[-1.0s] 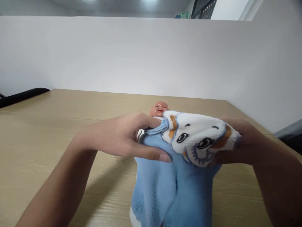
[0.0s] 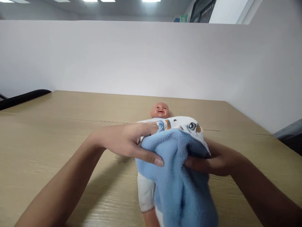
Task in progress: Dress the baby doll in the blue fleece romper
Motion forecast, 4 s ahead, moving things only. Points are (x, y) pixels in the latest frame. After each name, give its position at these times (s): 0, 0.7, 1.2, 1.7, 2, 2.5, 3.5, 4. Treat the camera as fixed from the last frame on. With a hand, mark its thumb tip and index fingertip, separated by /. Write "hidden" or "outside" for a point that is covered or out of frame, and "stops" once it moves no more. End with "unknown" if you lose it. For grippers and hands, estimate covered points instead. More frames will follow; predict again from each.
blue fleece romper: (178, 165) (181, 162) (179, 166) (185, 178) outside (175, 210) (172, 196) (163, 223)
left hand: (161, 165)/(159, 152) (159, 156)/(160, 147) (151, 188)/(155, 167) (167, 186)/(170, 192) outside (162, 215)/(161, 192) (157, 194)/(155, 185) (145, 210)/(144, 207)
right hand: (183, 165)/(177, 160) (186, 150)/(168, 139) (200, 176)/(166, 161) (189, 159)/(166, 151) unknown

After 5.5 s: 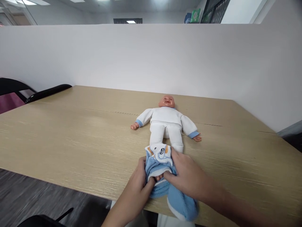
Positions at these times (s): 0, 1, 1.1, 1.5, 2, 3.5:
blue fleece romper: (165, 177) (174, 161) (175, 161) (176, 165) (181, 163) (182, 160)
left hand: (155, 173)/(154, 164) (155, 156)/(153, 141) (156, 150)/(155, 133) (183, 159)/(174, 150) (180, 164)/(180, 155) (178, 164)/(198, 153)
right hand: (165, 171)/(162, 158) (182, 152)/(184, 149) (184, 151)/(186, 149) (187, 157)/(188, 149) (196, 147)/(184, 147) (195, 156)/(180, 159)

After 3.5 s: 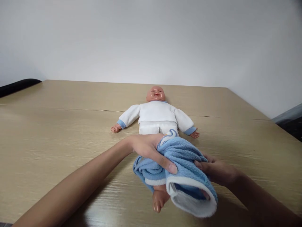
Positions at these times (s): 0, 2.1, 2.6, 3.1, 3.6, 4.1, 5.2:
blue fleece romper: (177, 168) (176, 194) (176, 190) (179, 178) (169, 171) (161, 156) (160, 157)
left hand: (172, 180)/(196, 158) (174, 197)/(176, 168) (174, 190)/(174, 164) (173, 184)/(175, 160) (163, 185)/(167, 157) (147, 148)/(149, 144) (144, 140)/(144, 137)

